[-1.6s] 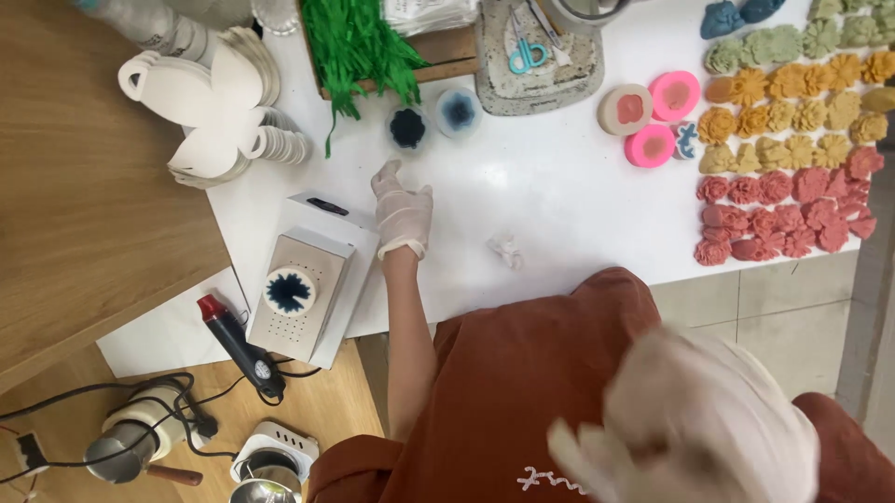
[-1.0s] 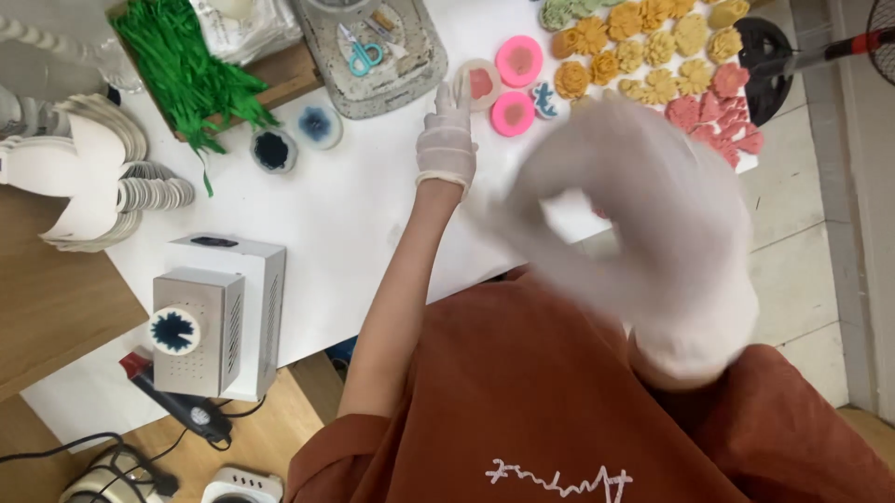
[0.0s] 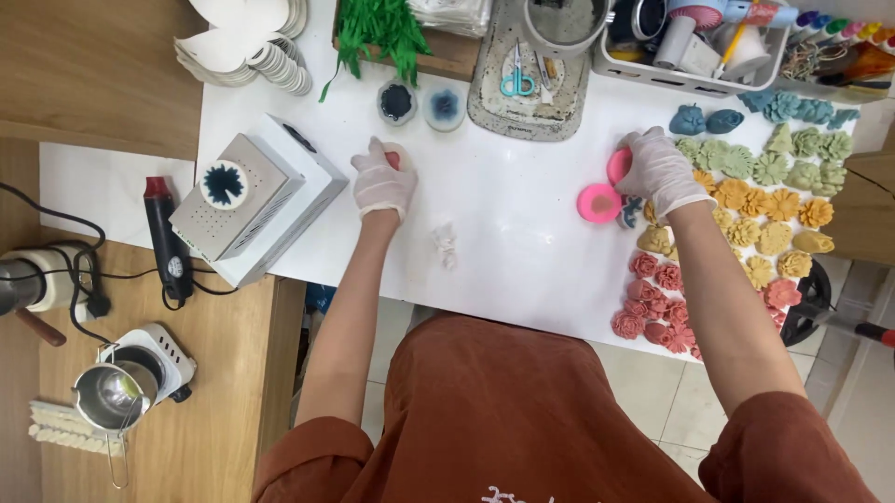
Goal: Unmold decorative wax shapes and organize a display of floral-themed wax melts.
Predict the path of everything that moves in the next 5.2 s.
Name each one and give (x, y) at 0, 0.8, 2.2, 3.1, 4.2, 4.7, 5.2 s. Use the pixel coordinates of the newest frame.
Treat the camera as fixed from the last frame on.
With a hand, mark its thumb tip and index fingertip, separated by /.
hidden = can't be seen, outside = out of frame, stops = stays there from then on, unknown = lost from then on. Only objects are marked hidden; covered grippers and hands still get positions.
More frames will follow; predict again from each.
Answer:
larger pink round mold: (621, 166) (439, 162) (443, 177) stops
smaller pink round mold: (598, 204) (598, 204) (371, 206) (384, 214) stops
small irregular translucent mold with blue wax: (631, 212) (631, 212) (410, 220) (425, 235) stops
crumpled white tissue: (445, 246) (445, 246) hidden (649, 120) (578, 136) (547, 150) (497, 258)
left hand: (409, 166)/(375, 135) (412, 168)/(353, 139) (394, 213)/(351, 189) (423, 328)/(385, 321) (515, 404)/(476, 405) (512, 414)/(476, 415) (521, 420)/(484, 421)
right hand: (621, 187)/(623, 144) (438, 170)/(465, 133) (411, 237)/(425, 197) (637, 135)/(641, 121) (571, 153)/(570, 139) (546, 164)/(544, 161) (502, 271)/(496, 270)

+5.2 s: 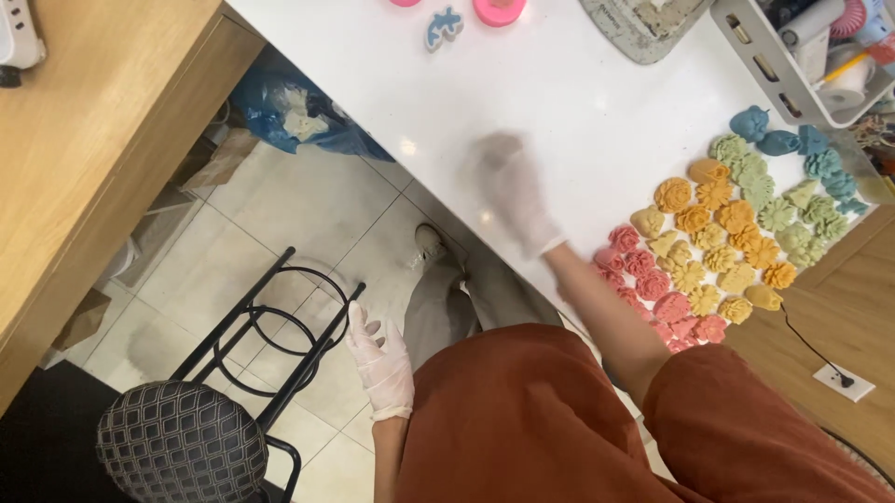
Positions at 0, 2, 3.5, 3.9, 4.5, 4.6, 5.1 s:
crumpled white tissue: (488, 148) (687, 89) (600, 136) (614, 146) (635, 161) (631, 156) (612, 129)
left hand: (392, 323)/(351, 302) (425, 317)/(389, 286) (412, 315)/(378, 286) (408, 321)/(377, 290) (412, 314)/(383, 283) (413, 311)/(384, 281) (400, 308)/(370, 280)
right hand: (488, 160)/(482, 155) (696, 95)/(701, 90) (602, 156)/(595, 150) (686, 112)/(693, 111) (629, 165)/(631, 160) (579, 188)/(578, 177) (626, 141)/(610, 135)

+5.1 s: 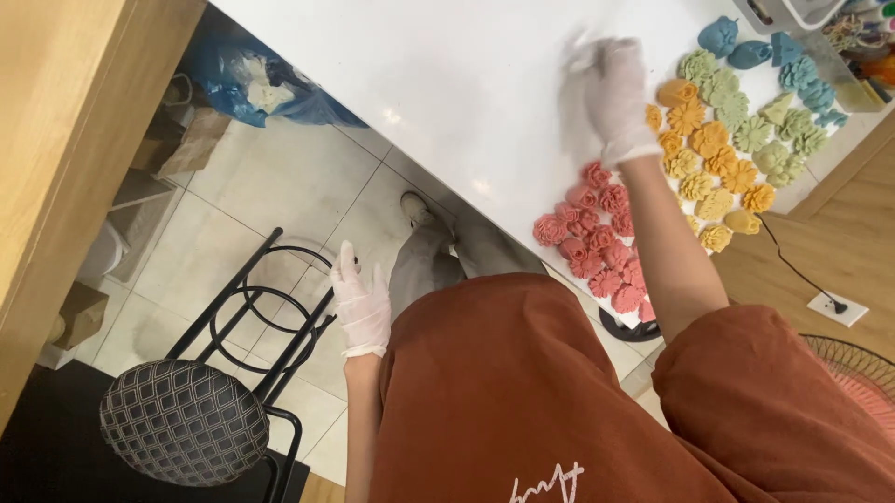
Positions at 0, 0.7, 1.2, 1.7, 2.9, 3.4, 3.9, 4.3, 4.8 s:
crumpled white tissue: (582, 56) (396, 233) (375, 183) (279, 92) (351, 81) (429, 31) outside hidden hidden
left hand: (378, 266)/(345, 241) (351, 263)/(363, 236) (382, 193)/(386, 179) (270, 97)/(281, 89) (347, 71)/(351, 78) (371, 15)/outside outside outside outside
right hand: (597, 68)/(580, 63) (419, 234)/(396, 230) (388, 209)/(391, 176) (288, 128)/(304, 68) (354, 81)/(355, 61) (425, 40)/(427, 25) outside outside outside

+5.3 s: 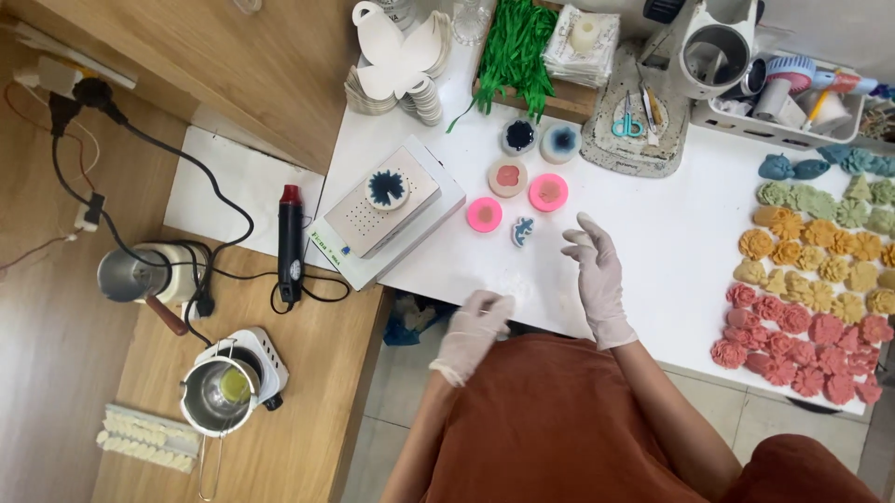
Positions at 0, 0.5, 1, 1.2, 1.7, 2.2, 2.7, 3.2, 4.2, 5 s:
small irregular translucent mold with blue wax: (522, 232) (522, 232) (522, 232) (522, 232) (553, 246) (634, 251) (656, 248) (708, 257) (741, 250) (759, 244)
left hand: (508, 301)/(505, 302) (589, 346)/(582, 352) (592, 316)/(581, 326) (547, 276)/(513, 260) (560, 252)/(540, 247) (646, 269)/(629, 231) (645, 252)/(636, 250) (721, 225)/(708, 237) (747, 213)/(738, 223) (762, 243)/(753, 222)
right hand: (585, 239)/(580, 220) (571, 269)/(566, 254) (549, 275)/(545, 261) (574, 278)/(567, 266) (619, 263)/(609, 253) (647, 257)/(643, 235) (676, 252)/(669, 231) (744, 239)/(725, 224) (756, 262)/(752, 234) (764, 273)/(765, 239)

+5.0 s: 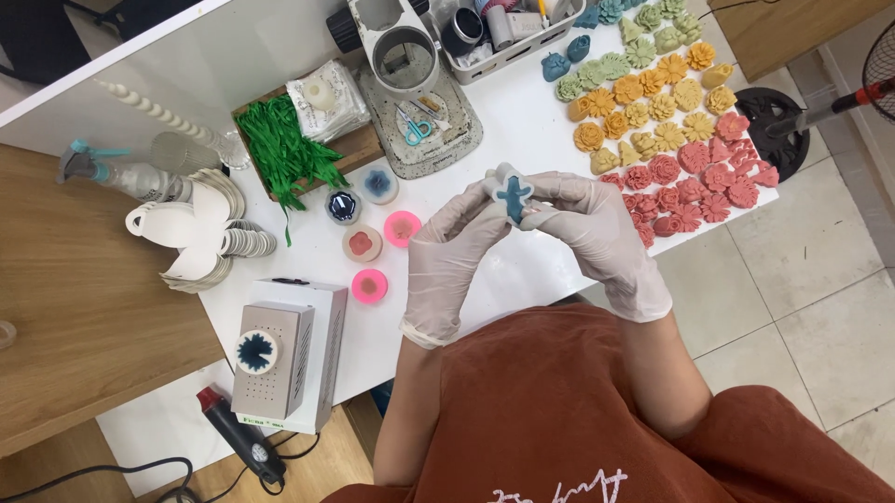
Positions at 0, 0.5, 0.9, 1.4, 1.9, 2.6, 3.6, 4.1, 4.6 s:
small irregular translucent mold with blue wax: (510, 196) (520, 211) (525, 213) (529, 216) (508, 189) (519, 189) (512, 183) (501, 185) (490, 205)
left hand: (498, 206)/(494, 180) (506, 221)/(501, 191) (508, 220)/(508, 193) (505, 217)/(511, 194) (494, 201)/(486, 170) (504, 208)/(493, 167) (505, 203)/(491, 163) (491, 206)/(478, 165) (466, 204)/(465, 190)
right hand: (528, 219)/(516, 185) (533, 224)/(524, 204) (536, 228)/(527, 210) (539, 218)/(527, 207) (526, 216)/(512, 189) (535, 200)/(525, 192) (537, 203)/(525, 188) (528, 208)/(513, 190) (503, 200)/(492, 178)

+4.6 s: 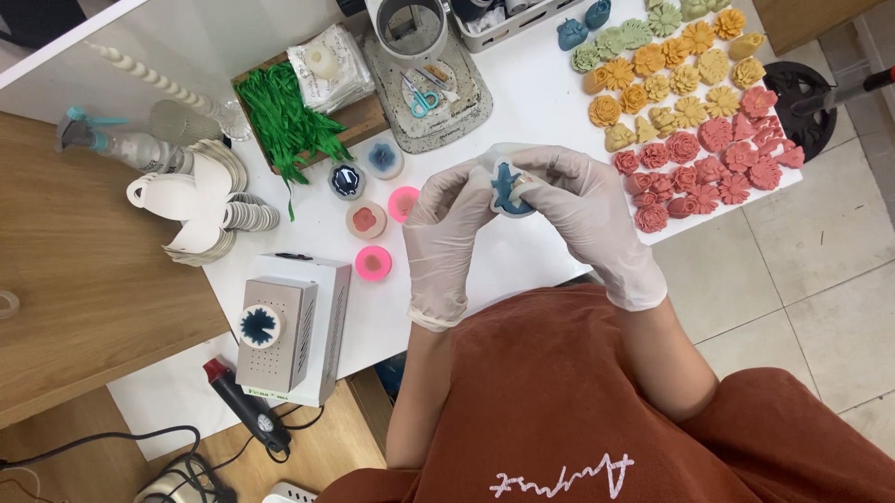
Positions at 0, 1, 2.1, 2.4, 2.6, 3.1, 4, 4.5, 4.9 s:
small irregular translucent mold with blue wax: (508, 186) (501, 206) (502, 199) (498, 201) (495, 201) (492, 206) (493, 197) stops
left hand: (482, 184)/(481, 170) (470, 184)/(485, 180) (485, 189)/(490, 170) (482, 189)/(486, 173) (477, 190)/(483, 174) (467, 197)/(475, 183) (461, 177)/(487, 162) stops
right hand: (522, 182)/(511, 157) (523, 197)/(512, 189) (527, 179)/(512, 167) (525, 180)/(510, 175) (519, 180)/(503, 176) (513, 186)/(499, 179) (514, 199)/(507, 178) (514, 205)/(506, 181) (516, 209)/(509, 178)

